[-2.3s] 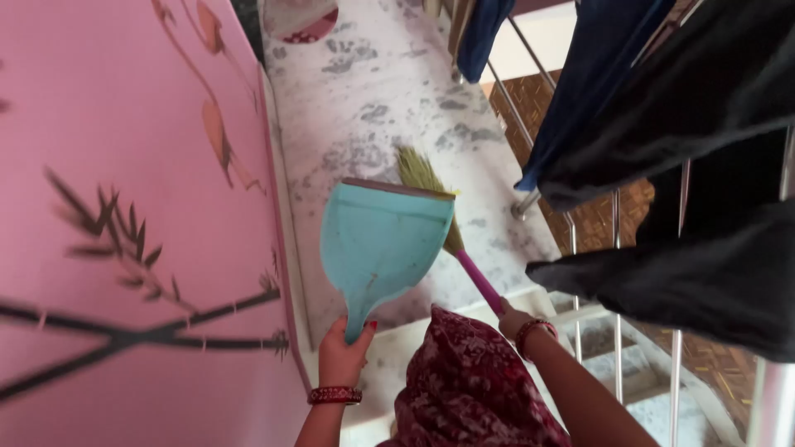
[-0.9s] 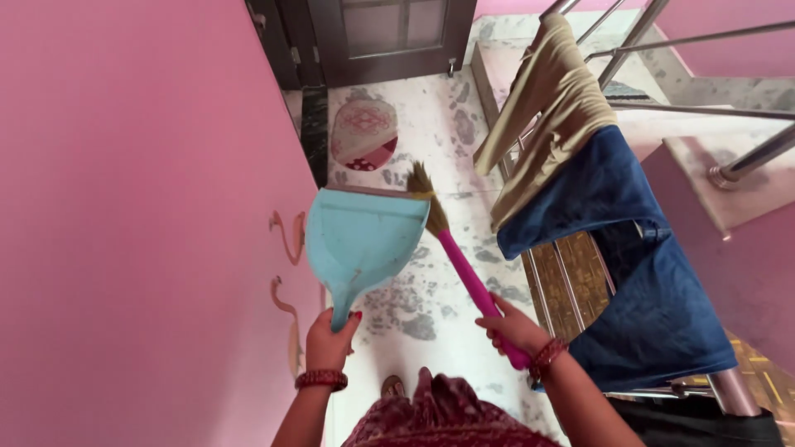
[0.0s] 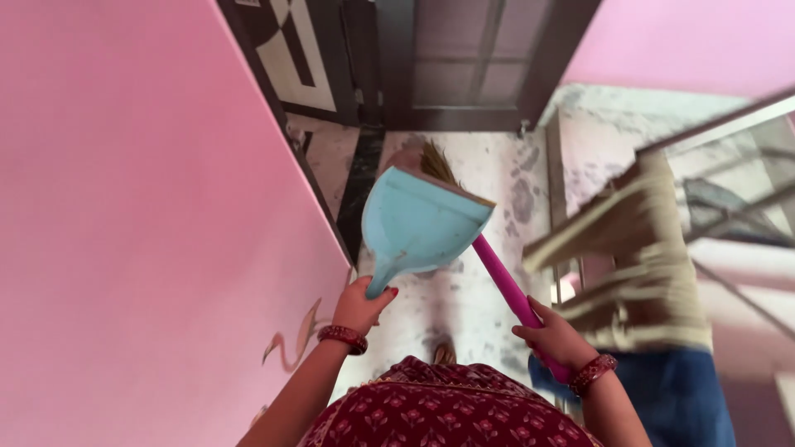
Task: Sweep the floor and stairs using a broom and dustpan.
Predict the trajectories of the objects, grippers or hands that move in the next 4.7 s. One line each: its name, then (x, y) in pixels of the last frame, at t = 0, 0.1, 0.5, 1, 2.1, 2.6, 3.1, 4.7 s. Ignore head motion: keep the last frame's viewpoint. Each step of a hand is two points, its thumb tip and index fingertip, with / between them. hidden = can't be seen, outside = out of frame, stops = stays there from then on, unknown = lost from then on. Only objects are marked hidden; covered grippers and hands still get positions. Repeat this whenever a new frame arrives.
light blue plastic dustpan: (420, 223) (430, 187) (398, 112) (344, 34) (271, 77) (248, 126) (260, 131) (413, 156)
grass broom with pink handle: (482, 246) (484, 220) (449, 142) (394, 74) (311, 27) (258, 23) (241, 13) (286, 46)
left hand: (396, 291)/(388, 293) (406, 256)/(397, 260) (393, 167)/(388, 178) (355, 77)/(352, 89) (306, 83)/(308, 94) (277, 126)/(280, 137) (291, 119)/(297, 132) (417, 142)/(425, 144)
right hand: (514, 331)/(529, 297) (518, 296)/(529, 266) (489, 194)/(496, 181) (439, 97)/(439, 101) (345, 14)/(334, 25) (276, 6)/(276, 20) outside/(236, 3) (251, 30)/(267, 35)

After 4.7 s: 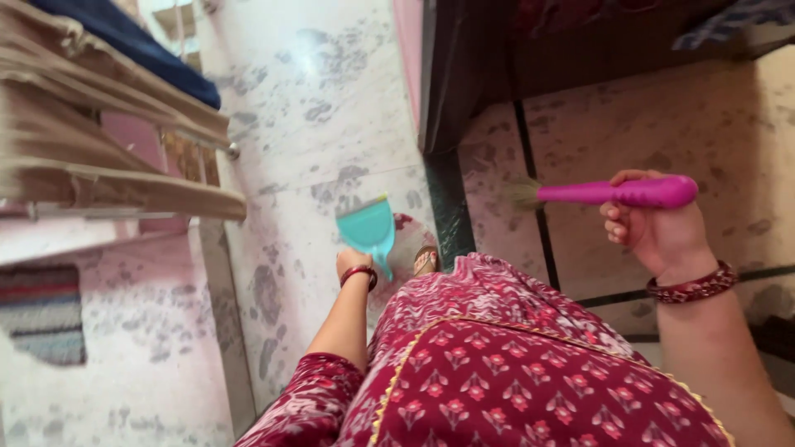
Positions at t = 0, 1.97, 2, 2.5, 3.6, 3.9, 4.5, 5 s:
grass broom with pink handle: (574, 192) outside outside outside outside outside outside outside

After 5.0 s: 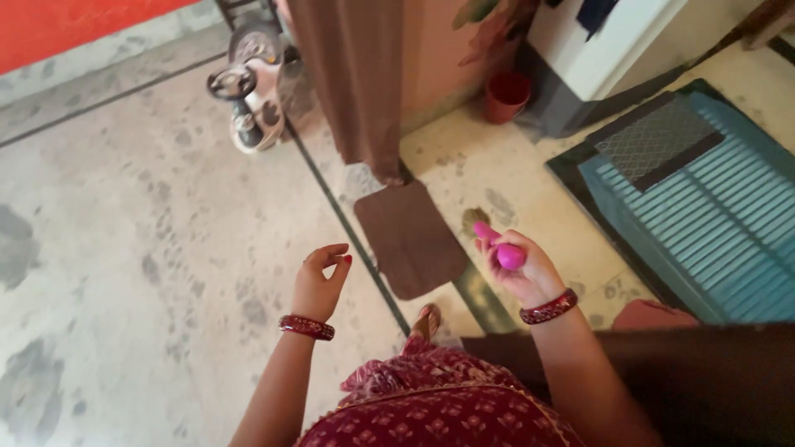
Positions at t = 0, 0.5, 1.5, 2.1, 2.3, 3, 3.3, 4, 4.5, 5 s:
grass broom with pink handle: (487, 236) (592, 122) outside outside outside outside outside outside outside outside
left hand: (348, 259)/(346, 249) (467, 111)/(467, 109) outside outside outside outside outside outside outside outside
right hand: (502, 239)/(486, 236) (620, 109)/(602, 112) outside outside outside outside outside outside outside outside

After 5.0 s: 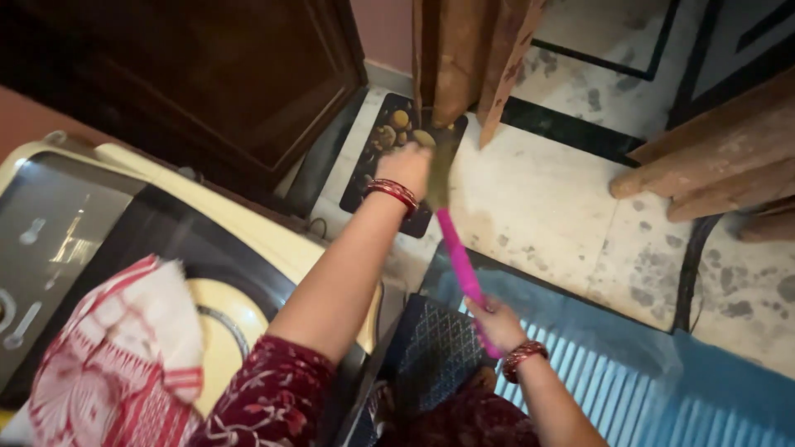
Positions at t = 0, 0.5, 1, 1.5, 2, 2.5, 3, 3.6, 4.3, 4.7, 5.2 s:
grass broom with pink handle: (448, 232) (406, 250) (450, 229) (454, 218) (412, 237) (478, 214) (473, 238) (637, 328) (584, 263) (500, 176) (594, 176)
left hand: (421, 179)/(424, 166) (406, 173)/(405, 142) (413, 173)/(410, 141) (411, 178)/(407, 147) (412, 185)/(409, 148) (406, 189)/(404, 153) (409, 193)/(410, 156) (460, 167)/(455, 166) (556, 230)/(555, 226) (573, 122)/(572, 122) (552, 82)/(551, 81)
right hand: (465, 303)/(470, 298) (441, 301)/(441, 290) (439, 313)/(454, 297) (453, 274)/(457, 276) (426, 257)/(427, 251) (478, 276)/(483, 272) (478, 332)/(492, 312) (595, 402)/(612, 392) (562, 331)/(568, 322) (527, 250)/(530, 254) (569, 228)/(575, 232)

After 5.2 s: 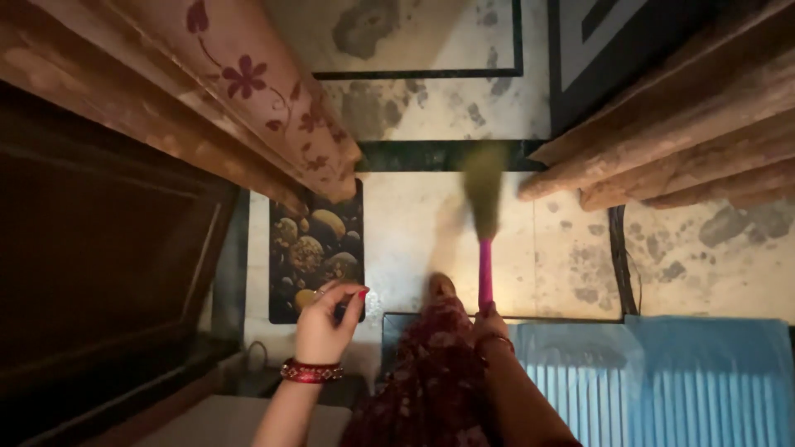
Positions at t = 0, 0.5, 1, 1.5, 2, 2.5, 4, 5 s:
grass broom with pink handle: (484, 241) (400, 187) (489, 176) (515, 268) (466, 263) (533, 295) (589, 316) (632, 378)
left hand: (360, 295)/(361, 288) (401, 176)/(402, 175) (437, 130)/(434, 133) (423, 136)/(426, 137) (435, 173)/(439, 172) (502, 233)/(501, 230) (629, 305)/(628, 302) outside
right hand: (479, 309)/(488, 304) (426, 237)/(428, 231) (478, 237)/(485, 235) (481, 312)/(484, 316) (424, 342)/(443, 333) (472, 371)/(491, 364) (531, 364)/(539, 363) (488, 340)/(468, 340)

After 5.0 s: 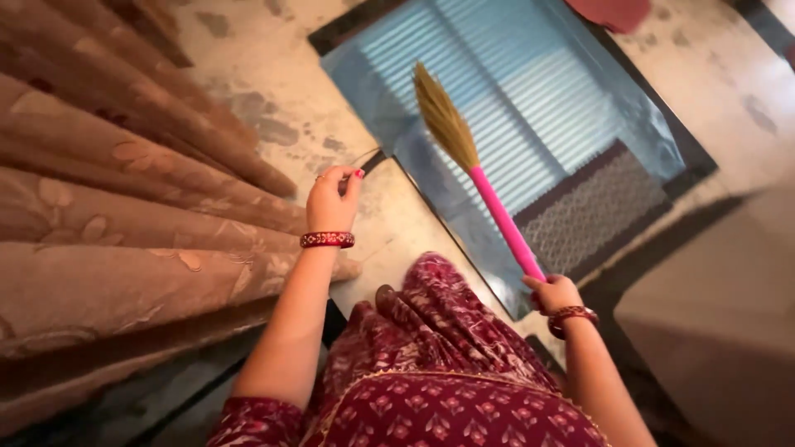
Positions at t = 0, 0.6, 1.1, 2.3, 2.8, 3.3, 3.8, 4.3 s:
grass broom with pink handle: (476, 171) (537, 342) (433, 256) (335, 238) (341, 265) (389, 244) (344, 293) (321, 305)
brown floral curtain: (130, 267) (130, 267) (130, 267) (56, 249) (37, 277) (48, 328) (35, 334) (6, 331)
left hand: (360, 174)/(358, 174) (415, 284)/(412, 282) (390, 270)/(385, 269) (247, 219)/(234, 200) (249, 253)/(241, 247) (247, 289)/(244, 287) (244, 300)/(238, 302) (243, 295)/(241, 294)
right hand: (525, 279)/(532, 288) (508, 404)/(509, 417) (427, 354)/(428, 366) (343, 321)/(350, 340) (358, 334)/(366, 352) (398, 316)/(408, 329) (376, 373)/(388, 379) (338, 376)/(353, 385)

